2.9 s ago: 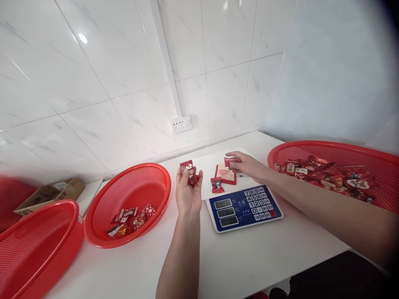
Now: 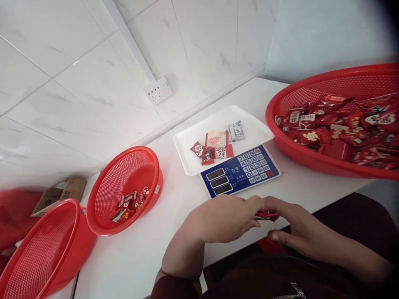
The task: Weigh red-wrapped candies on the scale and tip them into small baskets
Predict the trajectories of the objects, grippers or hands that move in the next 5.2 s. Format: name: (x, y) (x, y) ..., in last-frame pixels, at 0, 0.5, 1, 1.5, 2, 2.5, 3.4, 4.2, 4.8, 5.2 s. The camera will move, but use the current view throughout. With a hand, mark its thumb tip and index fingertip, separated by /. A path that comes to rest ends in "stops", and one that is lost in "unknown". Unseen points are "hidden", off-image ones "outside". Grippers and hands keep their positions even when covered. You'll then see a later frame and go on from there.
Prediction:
small red plastic basket: (124, 191) (124, 191) (124, 191) (124, 191) (124, 191) (124, 191) (118, 192) (100, 179) (100, 179) (89, 192)
small red plastic basket: (44, 251) (44, 251) (44, 251) (44, 251) (44, 251) (44, 251) (44, 251) (40, 298) (152, 233) (147, 242)
long red candy with white label: (265, 216) (282, 231) (284, 220) (259, 203) (255, 207) (255, 209) (254, 211) stops
left hand: (268, 224)/(272, 222) (295, 253)/(267, 230) (292, 241)/(260, 220) (253, 166)/(241, 149) (241, 134)/(234, 128) (222, 142)/(210, 130) (142, 200)/(134, 190) (106, 209)/(98, 206) (129, 188)/(120, 179) unknown
right hand: (264, 231)/(254, 219) (287, 235)/(277, 244) (285, 220)/(276, 233) (262, 201)/(264, 213) (260, 208)/(265, 218) (259, 209)/(266, 219) (258, 211)/(266, 221) (258, 212)/(262, 221) stops

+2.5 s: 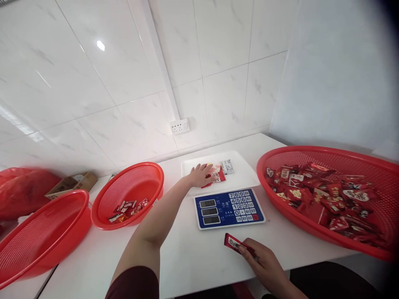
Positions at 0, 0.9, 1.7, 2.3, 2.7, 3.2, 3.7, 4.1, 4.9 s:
small red plastic basket: (127, 196) (126, 193) (117, 179) (117, 179) (108, 185) (92, 196) stops
small red plastic basket: (42, 235) (42, 235) (52, 252) (142, 237) (137, 241) (140, 225) (149, 206) stops
small red candy with white print: (199, 173) (199, 173) (199, 173) (199, 173) (199, 173) (199, 173) (199, 173) (199, 173) (174, 171)
left hand: (219, 176)/(213, 164) (142, 206)/(138, 196) (113, 204)/(106, 200) (135, 193)/(129, 183) unknown

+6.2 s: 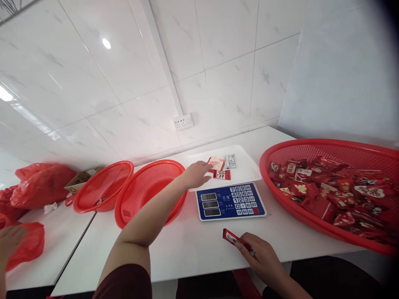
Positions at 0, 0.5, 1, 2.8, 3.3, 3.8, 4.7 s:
small red plastic basket: (104, 187) (104, 187) (104, 187) (104, 187) (93, 194) (81, 201) (71, 214)
small red plastic basket: (152, 197) (152, 197) (152, 197) (152, 197) (152, 197) (152, 197) (137, 190)
small red candy with black cartoon figure: (183, 172) (170, 175) (159, 178) stops
red candy with white patterned square: (222, 174) (224, 174) (144, 192) stops
flat red and cream packet: (216, 164) (216, 164) (216, 164) (181, 175) (153, 191) stops
small silver-white packet: (230, 161) (230, 161) (230, 161) (179, 168) hidden hidden hidden
left hand: (210, 177)/(213, 168) (220, 178)/(228, 171) (183, 176)/(181, 165) (185, 167)/(181, 156) unknown

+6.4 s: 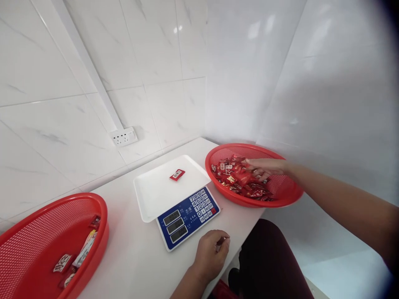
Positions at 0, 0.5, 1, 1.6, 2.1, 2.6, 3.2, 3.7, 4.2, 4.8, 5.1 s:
small red candy packet: hidden hidden hidden hidden (192, 211) (169, 201) (156, 194) stops
long red candy bar: hidden hidden hidden hidden (208, 221) (221, 234) (214, 247) (206, 241) (172, 198) stops
tiny orange-red candy: hidden hidden hidden hidden hidden (213, 226) (208, 235) (213, 237) (171, 193) (162, 183) (162, 183)
large red packet with gold lettering: hidden hidden hidden (250, 175) (225, 239) (236, 245) (230, 262) (223, 262) (226, 256) (221, 254) (217, 255)
dark red packet with white lettering: hidden hidden hidden hidden (239, 237) (248, 258) (242, 266) (237, 272) (242, 269) (237, 269) (233, 270)
left hand: (226, 240)/(230, 240) (225, 239)/(230, 239) (227, 242)/(232, 242) (216, 226)/(222, 223) (191, 213)/(197, 210) (168, 199)/(161, 195) (222, 251)/(209, 229) (208, 242)/(204, 239) (175, 202)/(170, 193) (225, 262)/(214, 236) (228, 260)/(214, 238)
right hand: (244, 161)/(242, 165) (246, 181)/(241, 172) (239, 171)/(240, 171) (234, 164)/(233, 163) (208, 228)/(203, 223) (223, 230)/(217, 225) (216, 243)/(213, 237) (211, 244)/(204, 232) (216, 239)/(207, 231) (213, 237)/(207, 232) (212, 236)/(208, 234)

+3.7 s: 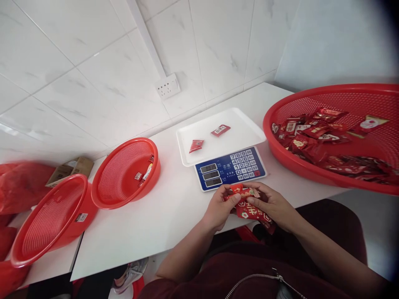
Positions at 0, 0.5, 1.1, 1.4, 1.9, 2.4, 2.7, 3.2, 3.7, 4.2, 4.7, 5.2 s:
long red candy bar: (240, 194) (211, 150) (208, 149) stops
tiny orange-red candy: (248, 192) (210, 146) (202, 135) stops
large red packet with gold lettering: (254, 213) (259, 210) (254, 206) (249, 206) (245, 200) (246, 188) (242, 142) (227, 140) stops
dark red packet with white lettering: (268, 224) (275, 225) (269, 223) (263, 222) (250, 210) (238, 201) (246, 209) (245, 205) (238, 173) (215, 136) stops
left hand: (242, 194)/(239, 190) (213, 152)/(208, 143) (257, 213)/(250, 191) (261, 213)/(250, 193) (253, 211)/(244, 189) (235, 202)/(227, 179) (244, 213)/(240, 193) (242, 207)/(237, 194) (226, 192)/(231, 191) (236, 201)/(238, 198) (243, 209)/(244, 203) (246, 210)/(247, 204)
right hand: (246, 196)/(240, 185) (253, 194)/(243, 186) (249, 192)/(243, 186) (248, 191)/(243, 188) (244, 200)/(241, 189) (245, 190)/(244, 180) (241, 151)/(252, 128) (244, 196)/(235, 185) (239, 168)/(235, 168) (257, 173)/(249, 165) unknown

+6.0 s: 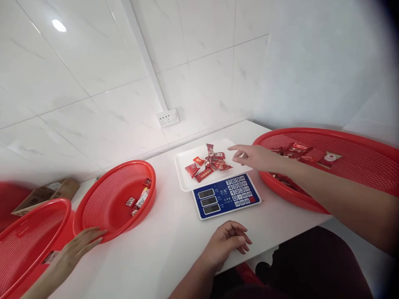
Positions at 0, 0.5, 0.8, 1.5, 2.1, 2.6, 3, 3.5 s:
small red plastic basket: (30, 245) (30, 245) (30, 245) (99, 213) (138, 188) stops
long red candy bar: (204, 174) (204, 174) (204, 174) (204, 174) (204, 174) (204, 168) (197, 167) (157, 167)
small dark red candy with round white logo: (210, 150) (199, 151) stops
left hand: (246, 240)/(245, 232) (259, 254)/(258, 250) (260, 253)/(259, 248) (133, 203)/(126, 204) (192, 175)/(186, 164) (211, 172)/(204, 160) (202, 167)/(197, 164) (165, 167)/(160, 168)
right hand: (232, 158)/(226, 150) (244, 222)/(249, 229) (243, 219)/(243, 224) (244, 219)/(243, 224) (245, 221)/(244, 225) (247, 221)/(245, 225) stops

